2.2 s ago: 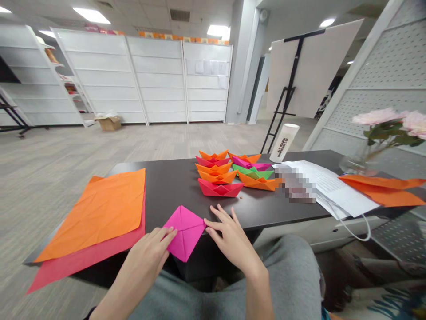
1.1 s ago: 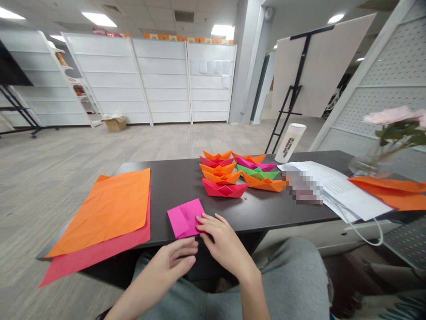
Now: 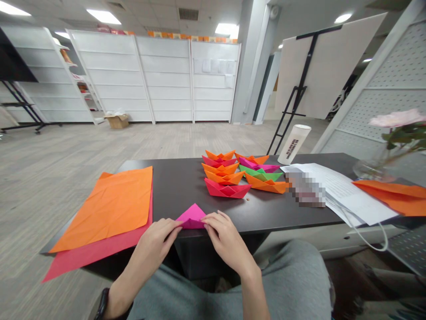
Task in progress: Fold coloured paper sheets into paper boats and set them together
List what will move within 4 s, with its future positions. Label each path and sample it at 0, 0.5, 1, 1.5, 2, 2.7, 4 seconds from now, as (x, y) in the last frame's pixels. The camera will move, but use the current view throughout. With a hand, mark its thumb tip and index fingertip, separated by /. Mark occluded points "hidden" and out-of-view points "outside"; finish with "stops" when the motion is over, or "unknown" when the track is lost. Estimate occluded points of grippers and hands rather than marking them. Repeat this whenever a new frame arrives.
magenta paper folded into a boat: (192, 218) (194, 218) (194, 213) (194, 216) (194, 218) (186, 215) (185, 230)
left hand: (179, 229)/(184, 227) (182, 219)/(183, 218) (189, 246)/(197, 223) (180, 247)/(189, 224) (171, 241)/(179, 228) (170, 223)/(164, 218) (170, 226)/(174, 227)
right hand: (207, 225)/(196, 223) (208, 217)/(202, 215) (195, 236)/(182, 224) (212, 243)/(201, 224) (219, 229)/(212, 218) (200, 226)/(191, 224) (201, 221)/(194, 221)

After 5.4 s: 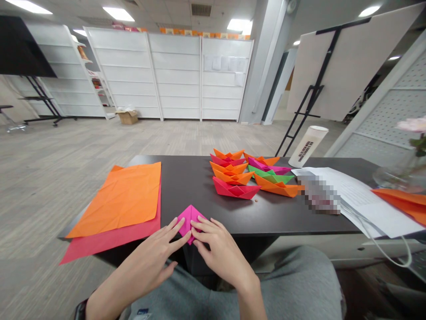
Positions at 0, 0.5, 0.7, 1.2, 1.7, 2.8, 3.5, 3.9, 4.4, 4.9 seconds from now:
magenta paper folded into a boat: (190, 222) (190, 223) (190, 224) (191, 225) (196, 241) (194, 252) (193, 264) (194, 262) (196, 256) (199, 250)
left hand: (168, 258)/(192, 236) (166, 262)/(190, 240) (166, 264)/(191, 241) (183, 224)/(183, 216) (184, 229)/(176, 219) (182, 233)/(174, 221) (182, 243)/(179, 230) (183, 241)/(179, 232) (180, 234)/(174, 229) (177, 228)/(170, 230)
right hand: (197, 242)/(185, 237) (198, 243)/(188, 237) (198, 240)/(190, 240) (201, 236)/(191, 234) (210, 226)/(203, 224) (207, 240)/(200, 241) (210, 240)/(200, 245) (211, 239)/(200, 245) (215, 226)/(205, 225) (220, 221)/(216, 220)

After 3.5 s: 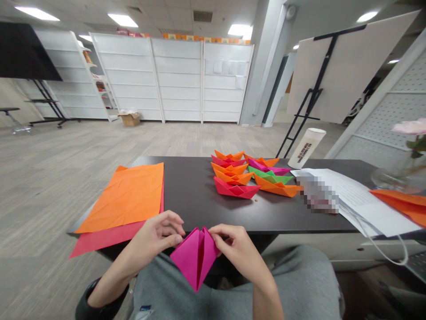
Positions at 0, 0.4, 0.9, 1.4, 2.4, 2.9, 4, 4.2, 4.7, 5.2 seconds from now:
magenta paper folded into a boat: (196, 257) (197, 256) (199, 250) (201, 244) (201, 218) (200, 222) (199, 212) (199, 210) (199, 210) (195, 211)
left hand: (185, 237)/(182, 226) (187, 236)/(182, 228) (183, 229)/(177, 225) (181, 223)/(174, 225) (180, 215)/(171, 214) (183, 218)/(182, 216) (184, 217)/(179, 213) (183, 215)/(181, 212) (184, 214)/(181, 210) (188, 215)/(187, 216)
right hand: (212, 235)/(202, 240) (212, 234)/(203, 240) (217, 223)/(207, 222) (221, 218)/(217, 217) (220, 212)/(218, 213) (216, 213)/(217, 212) (218, 212)/(217, 214) (221, 211)/(221, 214) (218, 211)/(221, 212) (207, 214)/(208, 214)

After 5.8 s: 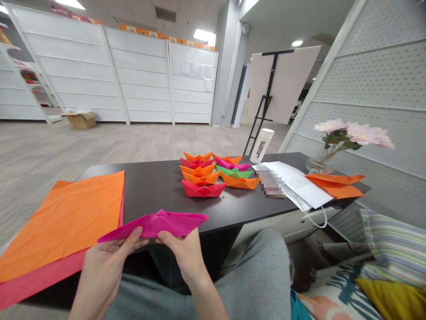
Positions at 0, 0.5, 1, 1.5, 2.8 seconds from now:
magenta paper folded into a boat: (157, 226) (171, 220) (215, 214) (246, 190) (247, 192)
right hand: (165, 227)/(167, 220) (199, 214)/(189, 214) (247, 209)/(233, 214) (267, 186)/(263, 186) (266, 192)/(264, 183)

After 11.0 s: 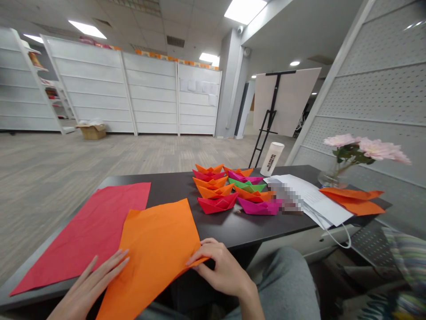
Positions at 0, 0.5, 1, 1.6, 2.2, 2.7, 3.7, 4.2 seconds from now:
orange paper sheet: (156, 251) (158, 268) (161, 241) (163, 241) (162, 230) stops
left hand: (106, 293)/(129, 266) (113, 274)/(124, 271) (117, 270)/(111, 249) (130, 279)/(139, 261) (140, 276)/(148, 253) stops
right hand: (195, 266)/(186, 268) (196, 271)/(188, 252) (198, 242)/(201, 219) (196, 242)/(191, 240) (166, 277)/(152, 260) (166, 279)/(153, 259) (198, 255)/(190, 243) (204, 254)/(198, 244)

